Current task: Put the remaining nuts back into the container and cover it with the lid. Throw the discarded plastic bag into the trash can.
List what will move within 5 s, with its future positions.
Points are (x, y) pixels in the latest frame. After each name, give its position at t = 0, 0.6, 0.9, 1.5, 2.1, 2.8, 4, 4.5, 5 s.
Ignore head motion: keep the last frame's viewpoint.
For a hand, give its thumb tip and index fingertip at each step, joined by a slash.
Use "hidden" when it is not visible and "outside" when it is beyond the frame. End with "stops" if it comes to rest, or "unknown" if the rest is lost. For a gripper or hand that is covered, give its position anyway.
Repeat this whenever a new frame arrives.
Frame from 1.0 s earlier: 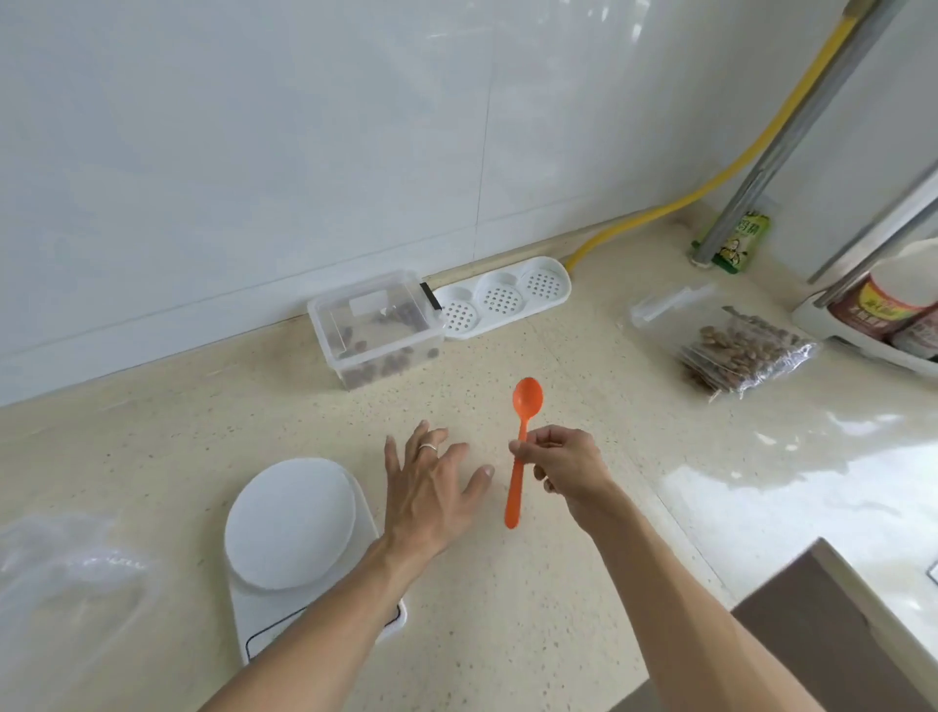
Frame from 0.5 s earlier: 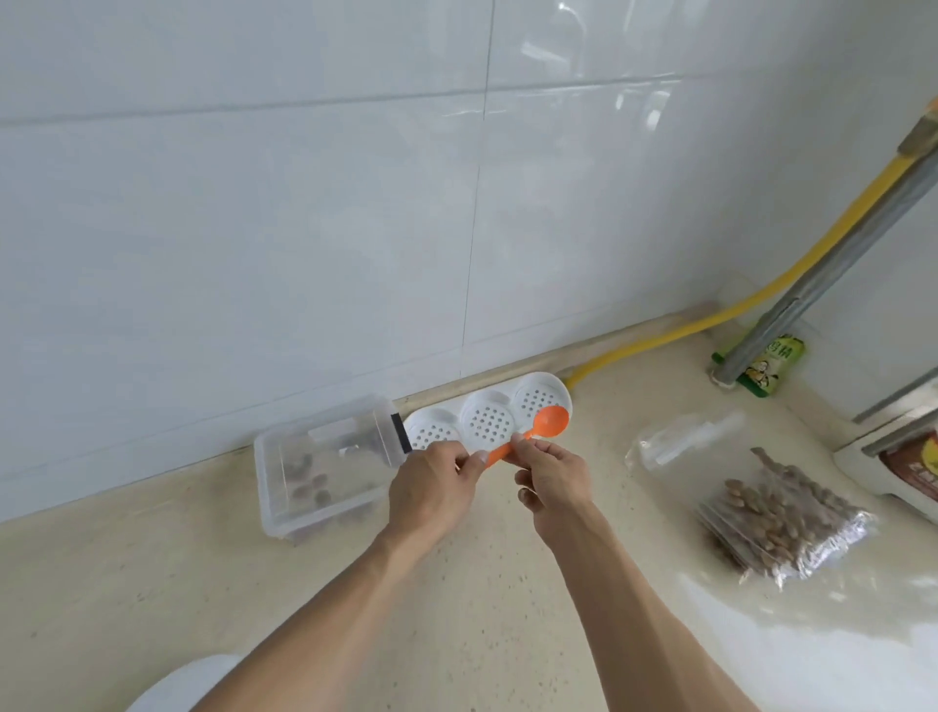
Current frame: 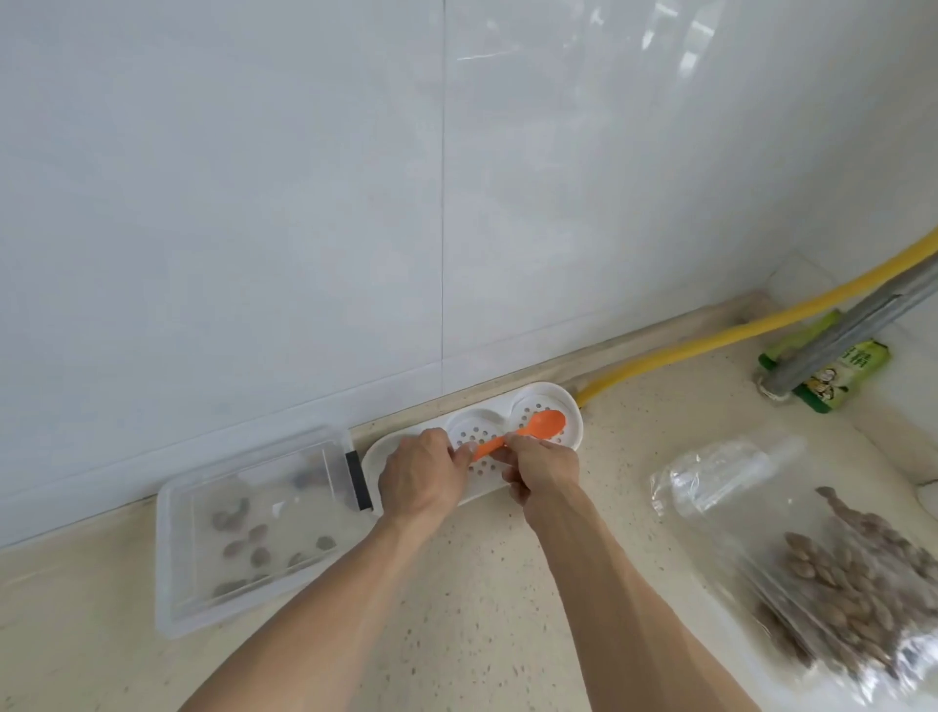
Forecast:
orange plastic spoon: (503, 440) (480, 455) (501, 447) stops
left hand: (471, 435)/(448, 462) (446, 473)/(428, 472) (224, 695)/(213, 641) outside outside unknown
right hand: (506, 441)/(503, 446) (509, 444)/(497, 463) (254, 615)/(303, 545) outside outside unknown

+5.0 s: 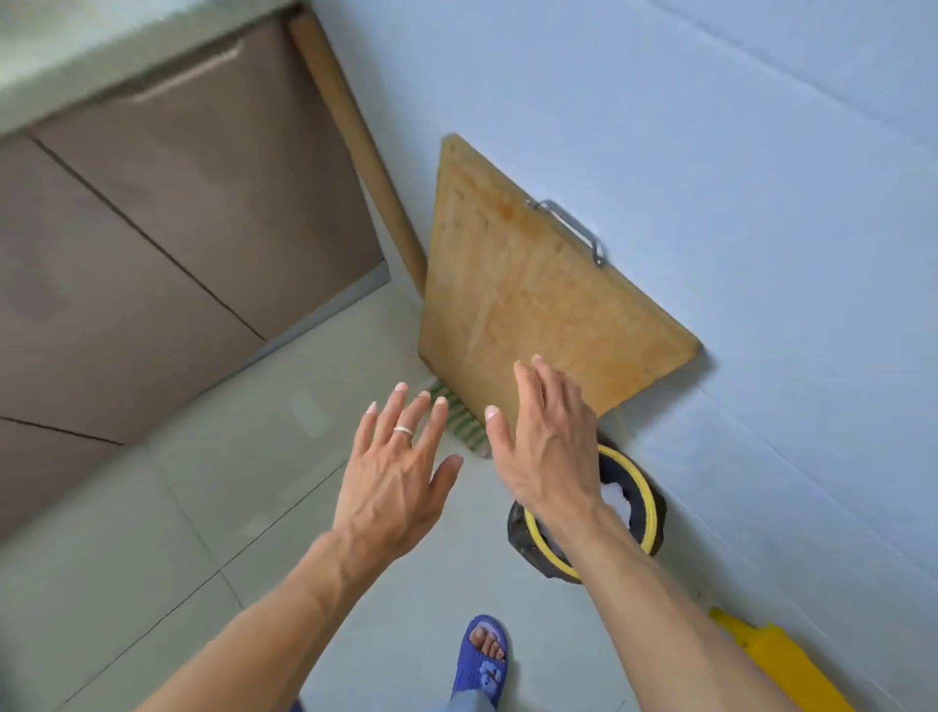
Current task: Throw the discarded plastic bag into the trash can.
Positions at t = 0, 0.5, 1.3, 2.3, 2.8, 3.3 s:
left hand: (454, 455)/(434, 410) outside unknown
right hand: (494, 404)/(520, 367) outside unknown

